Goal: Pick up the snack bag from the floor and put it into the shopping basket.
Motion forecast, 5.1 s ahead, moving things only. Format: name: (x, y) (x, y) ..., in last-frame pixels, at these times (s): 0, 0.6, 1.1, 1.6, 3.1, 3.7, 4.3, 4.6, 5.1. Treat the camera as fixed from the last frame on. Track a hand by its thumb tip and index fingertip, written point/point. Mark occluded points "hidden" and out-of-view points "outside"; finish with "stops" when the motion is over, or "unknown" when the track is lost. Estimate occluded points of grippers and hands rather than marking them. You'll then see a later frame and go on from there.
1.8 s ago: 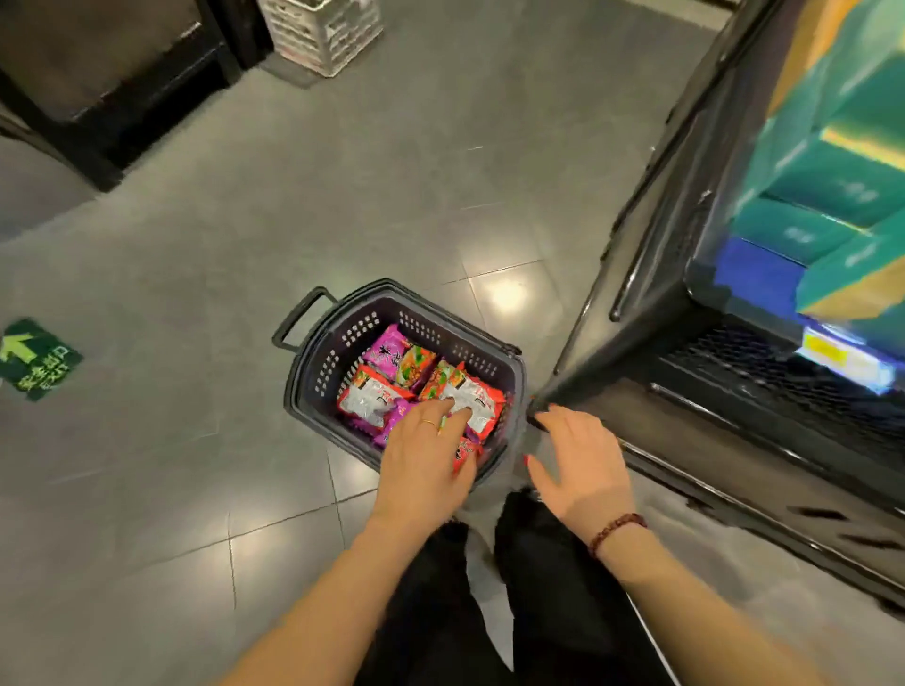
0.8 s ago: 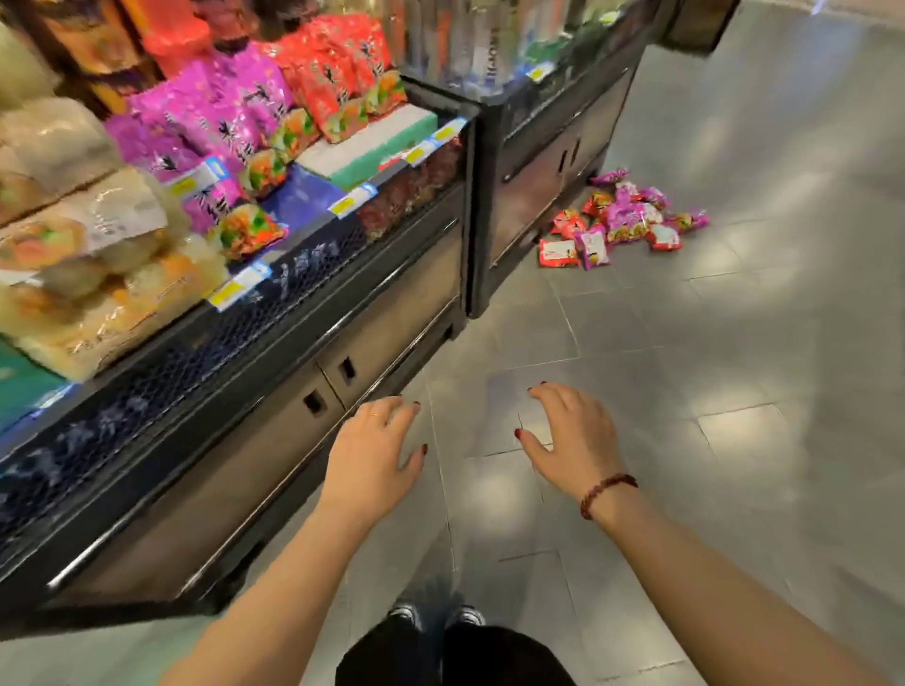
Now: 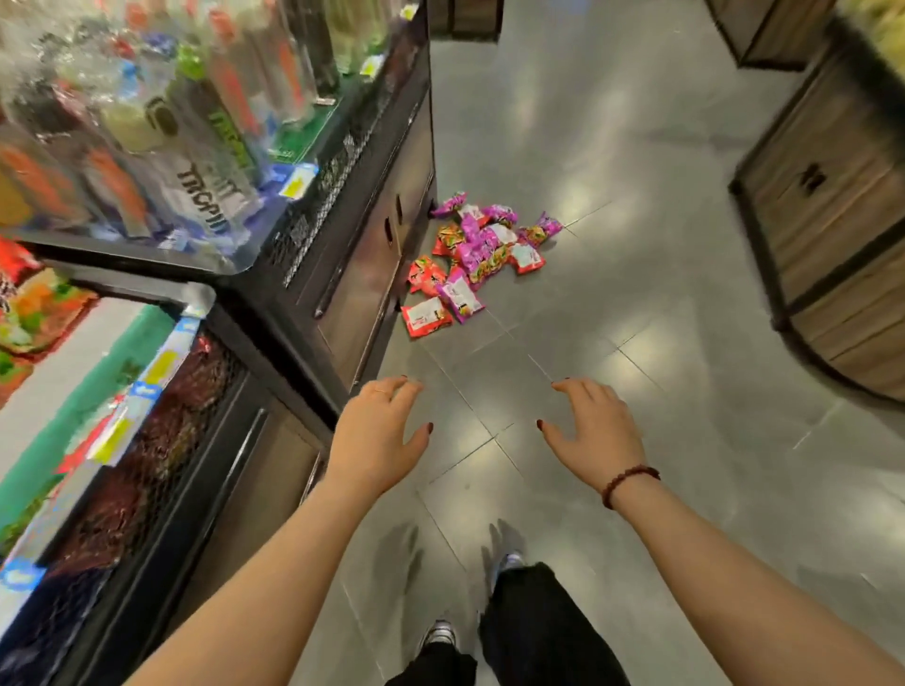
purple noodle bag: (475, 263) (475, 263) (475, 263) (475, 263) (469, 243) (458, 168) (497, 160) (515, 192) (611, 335)
purple noodle bag: (488, 249) (488, 249) (488, 249) (488, 249) (494, 229) (503, 154) (530, 133) (522, 149) (546, 260)
left hand: (433, 421)/(422, 377) (485, 227)/(477, 207) (465, 140)/(460, 133) (464, 165)/(452, 163) (458, 234)/(461, 234) (440, 149)/(443, 147) (473, 140)/(479, 143) (489, 179)/(494, 180) (610, 344)/(604, 341)
right hand: (542, 418)/(553, 382) (565, 206)/(572, 191) (533, 143)/(540, 135) (518, 156)/(524, 155) (498, 225)/(497, 221) (510, 139)/(511, 140) (524, 116)/(529, 119) (510, 135)/(516, 133) (531, 249)/(532, 248)

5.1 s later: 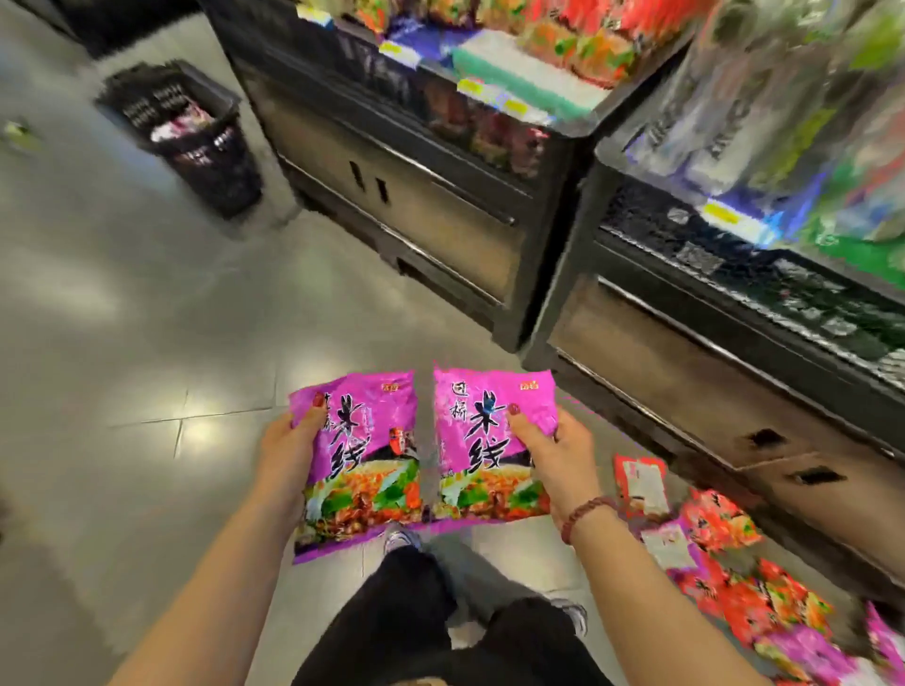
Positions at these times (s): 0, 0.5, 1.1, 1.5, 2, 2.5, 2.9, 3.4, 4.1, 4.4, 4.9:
purple noodle bag: (358, 463) (161, 381) (82, 189) (42, 131) (20, 63) (35, 13) (80, 18) (159, 76) (181, 94) (190, 109) (184, 108)
purple noodle bag: (492, 446) (266, 317) (165, 144) (117, 92) (91, 34) (100, 2) (130, 28) (178, 93) (198, 110) (207, 123) (204, 122)
left hand: (329, 410)/(342, 417) (110, 347)/(129, 348) (31, 162)/(47, 167) outside/(18, 116) outside outside/(19, 4) (74, 7)/(79, 11) (165, 70)/(155, 69) (178, 104)/(185, 90) (182, 125)/(193, 109) (149, 86)/(163, 81)
right hand: (506, 418)/(507, 417) (270, 286)/(272, 289) (163, 120)/(167, 124) (110, 69)/(122, 81) (95, 19)/(95, 20) outside (135, 21)/(141, 26) (182, 89)/(190, 92) (184, 119)/(204, 106) (196, 130)/(211, 119) (163, 92)/(181, 91)

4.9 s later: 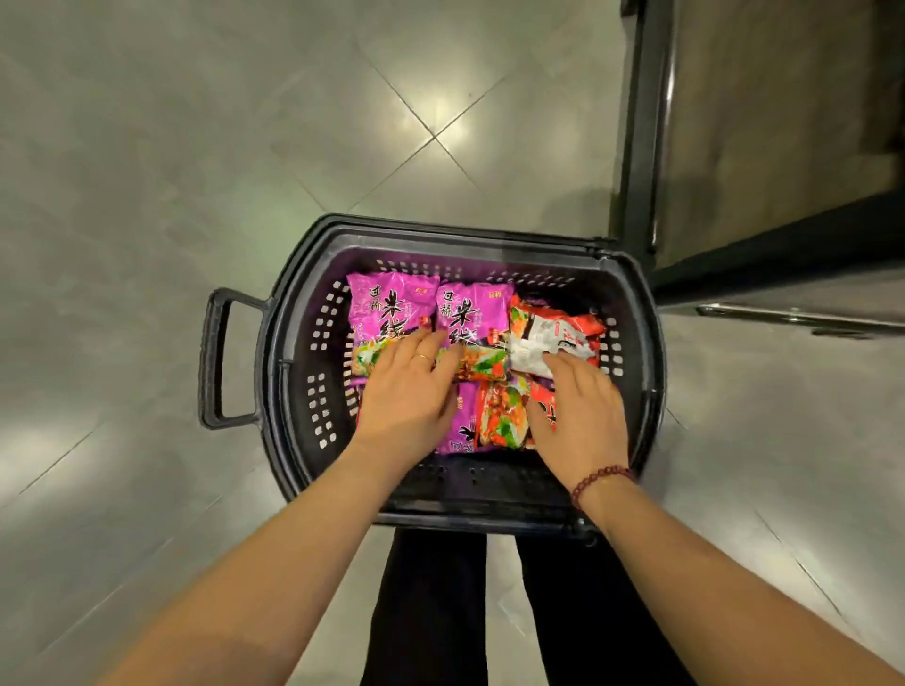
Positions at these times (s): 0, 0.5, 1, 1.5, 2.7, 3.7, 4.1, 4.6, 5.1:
left hand: (447, 402)/(450, 357) (697, 681)/(723, 608) outside outside outside outside outside outside outside
right hand: (530, 404)/(547, 359) (844, 684)/(878, 610) outside outside outside outside outside outside outside

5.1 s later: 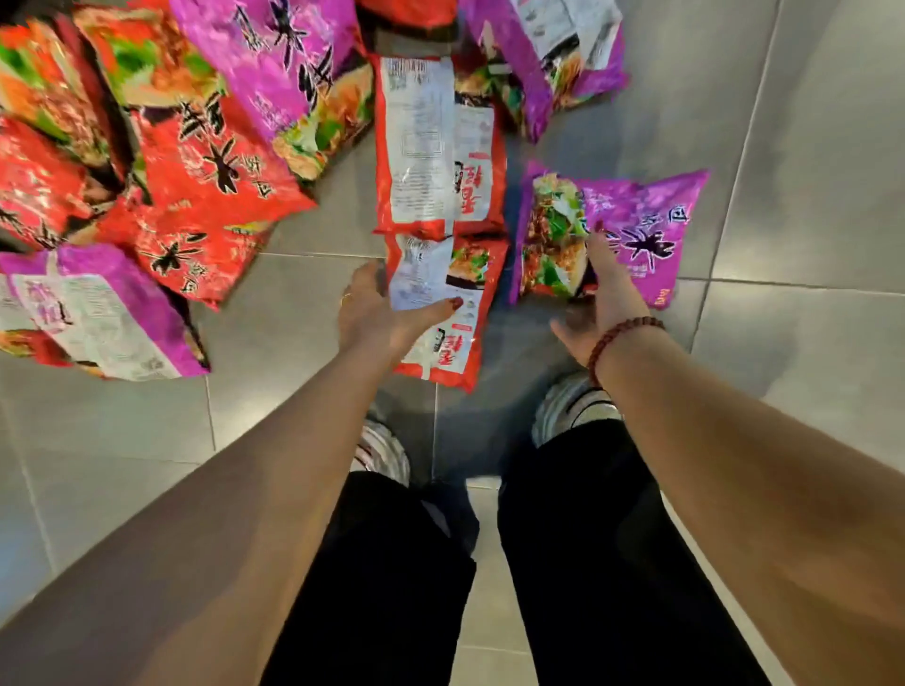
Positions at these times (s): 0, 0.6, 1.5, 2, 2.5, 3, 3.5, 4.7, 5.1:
red noodle bag: (441, 308) (428, 307) hidden hidden hidden hidden hidden outside outside
purple noodle bag: (605, 238) (629, 201) hidden hidden hidden hidden hidden outside outside
left hand: (466, 301)/(398, 270) (448, 300)/(413, 281) unknown
right hand: (575, 224)/(579, 277) (581, 214)/(597, 246) unknown

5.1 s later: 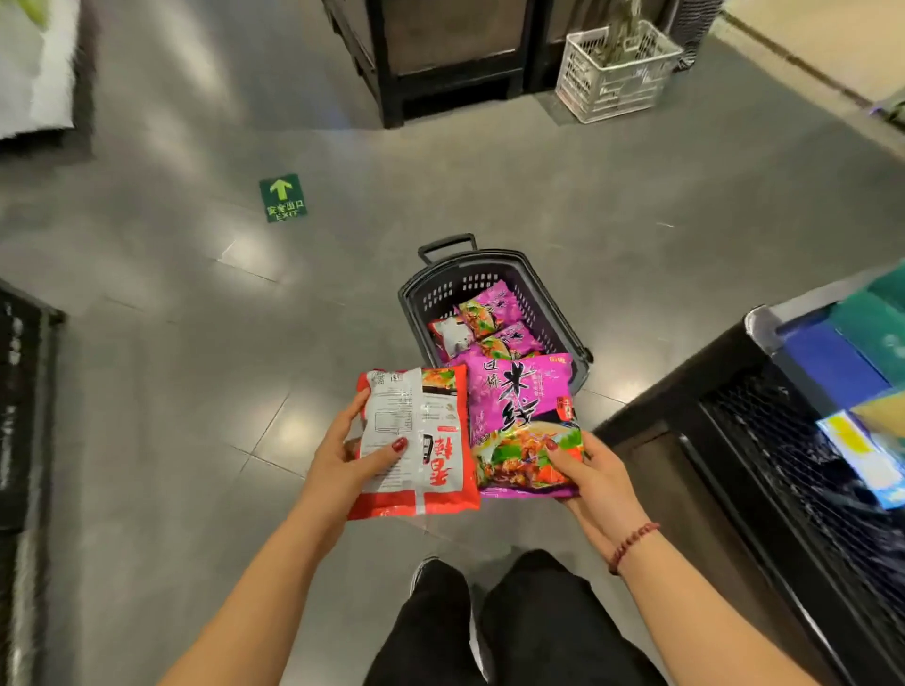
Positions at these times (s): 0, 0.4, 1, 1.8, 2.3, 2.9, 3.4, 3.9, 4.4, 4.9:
red noodle bag: (414, 441) (450, 306) (470, 249) (453, 319) (453, 323) (464, 310) (464, 310) hidden hidden hidden
purple noodle bag: (523, 423) (526, 306) (515, 272) (476, 347) (474, 348) (487, 331) (487, 331) hidden hidden hidden
left hand: (405, 448)/(375, 391) (440, 305)/(422, 271) (463, 244)/(476, 226) (434, 332)/(461, 305) (440, 338)/(469, 333) (466, 315)/(495, 315) (531, 377)/(570, 381) (640, 674)/outside outside unknown
right hand: (545, 450)/(544, 433) (537, 328)/(540, 320) (511, 288)/(523, 298) (460, 365)/(488, 369) (451, 359)/(485, 345) (490, 346)/(515, 351) (503, 434)/(540, 465) outside outside unknown

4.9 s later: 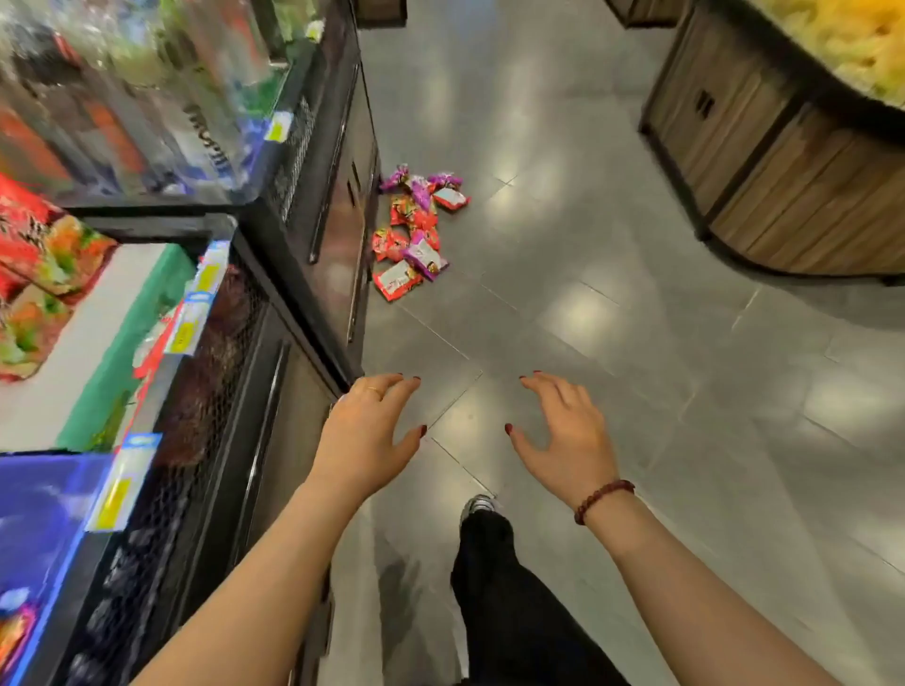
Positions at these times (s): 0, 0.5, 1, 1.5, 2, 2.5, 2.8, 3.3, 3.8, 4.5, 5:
red noodle bag: (397, 280) (397, 280) (397, 280) (397, 280) (397, 280) (396, 282) (399, 278) (403, 228) (388, 131) (404, 100) (518, 178)
purple noodle bag: (426, 256) (426, 256) (426, 256) (426, 256) (426, 256) (422, 255) (424, 256) (434, 204) (424, 113) (408, 64) (461, 145)
left hand: (422, 430)/(413, 380) (422, 243)/(417, 212) (391, 137)/(386, 125) (387, 133)/(373, 131) (397, 218)/(380, 228) (396, 270)/(403, 281) (404, 268)/(402, 279) (408, 223)/(402, 226) (405, 112)/(393, 148) (418, 77)/(380, 109) (521, 147)/(530, 188)
right hand: (512, 431)/(523, 387) (497, 235)/(504, 211) (458, 139)/(462, 125) (448, 130)/(446, 123) (423, 207)/(424, 202) (420, 260)/(426, 256) (421, 259)/(426, 258) (432, 205)/(434, 207) (434, 113)/(430, 118) (422, 54)/(406, 76) (491, 139)/(456, 158)

